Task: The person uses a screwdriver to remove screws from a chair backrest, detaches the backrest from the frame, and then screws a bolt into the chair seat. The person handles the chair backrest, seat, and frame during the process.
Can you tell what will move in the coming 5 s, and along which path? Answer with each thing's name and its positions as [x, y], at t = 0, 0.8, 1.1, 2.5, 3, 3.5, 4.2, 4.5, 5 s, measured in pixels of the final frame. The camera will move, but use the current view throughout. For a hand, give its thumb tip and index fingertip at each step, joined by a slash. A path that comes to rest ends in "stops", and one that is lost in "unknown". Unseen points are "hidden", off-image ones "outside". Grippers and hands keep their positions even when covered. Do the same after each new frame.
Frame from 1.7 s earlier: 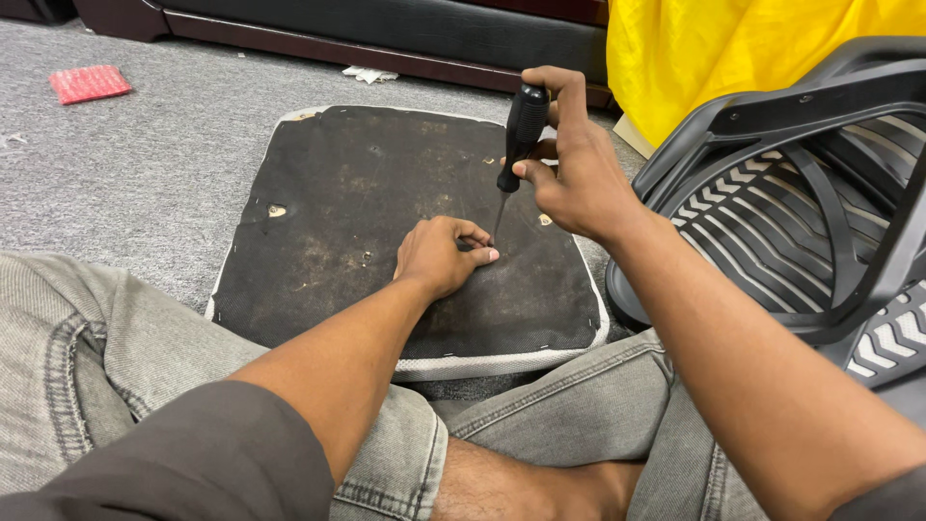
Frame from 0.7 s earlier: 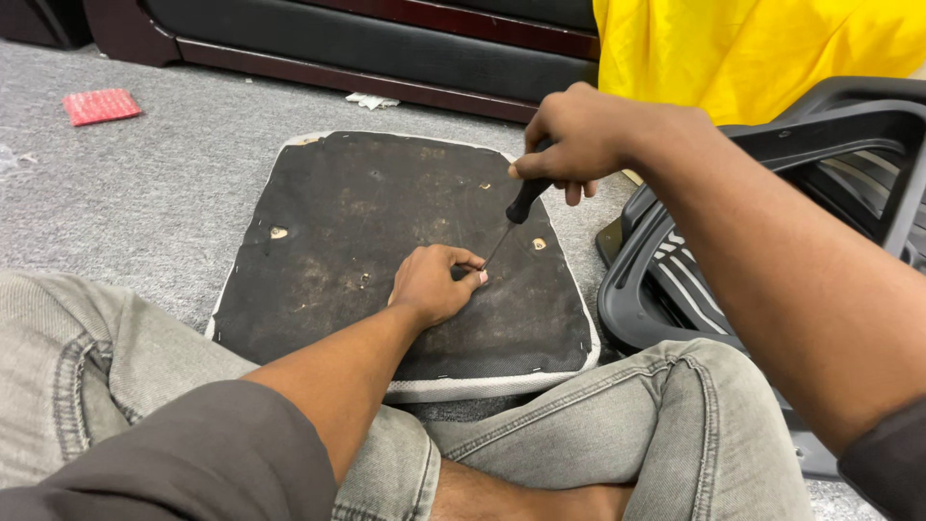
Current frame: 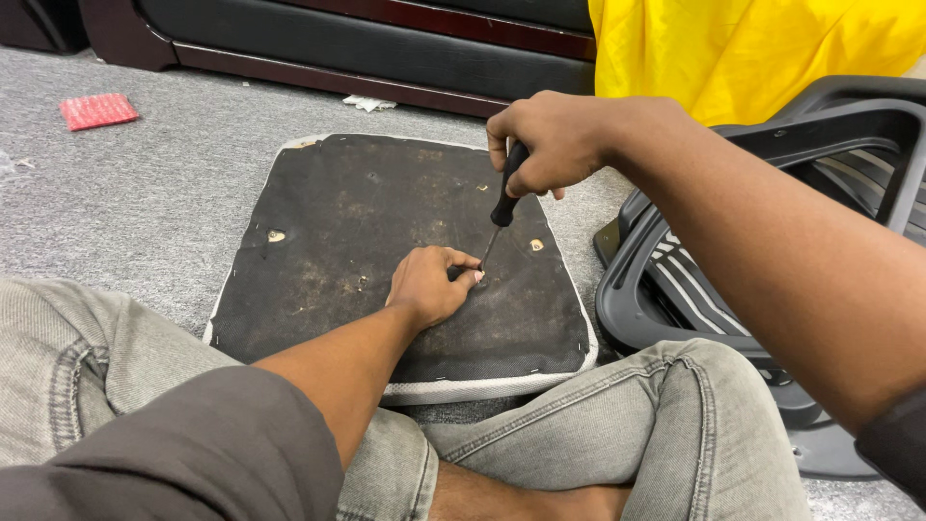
right hand: [514, 187]/[517, 171] [505, 186]/[521, 167] [508, 173]/[540, 168] [488, 166]/[534, 166] [500, 161]/[525, 153] [492, 174]/[522, 156] [498, 163]/[524, 148] [500, 163]/[522, 146] [494, 160]/[513, 138]

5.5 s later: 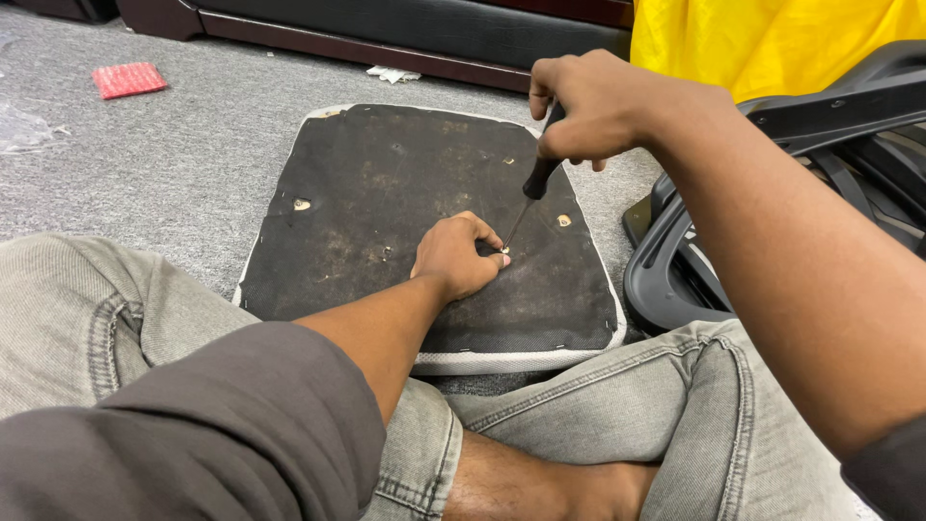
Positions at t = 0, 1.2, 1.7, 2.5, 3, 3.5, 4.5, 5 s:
right hand: [539, 139]/[555, 119] [525, 138]/[554, 113] [529, 136]/[573, 131] [533, 139]/[564, 128] [532, 151]/[561, 140] [532, 137]/[575, 153] [538, 125]/[569, 142] [540, 127]/[556, 118]

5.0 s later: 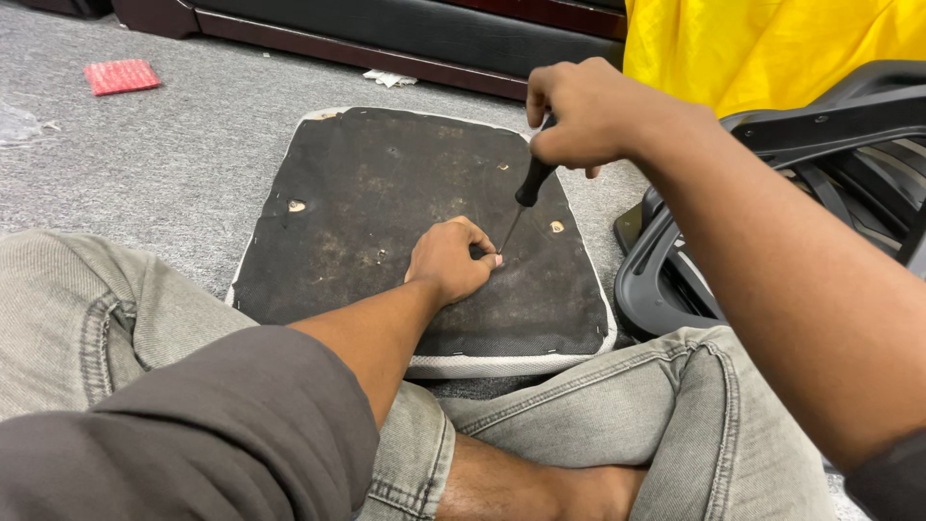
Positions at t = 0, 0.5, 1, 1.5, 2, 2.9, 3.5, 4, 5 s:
right hand: [533, 137]/[549, 128] [529, 141]/[552, 131] [522, 141]/[549, 136] [529, 148]/[556, 133] [516, 140]/[544, 128] [532, 143]/[547, 124] [528, 152]/[549, 128] [526, 141]/[554, 141] [516, 145]/[547, 147]

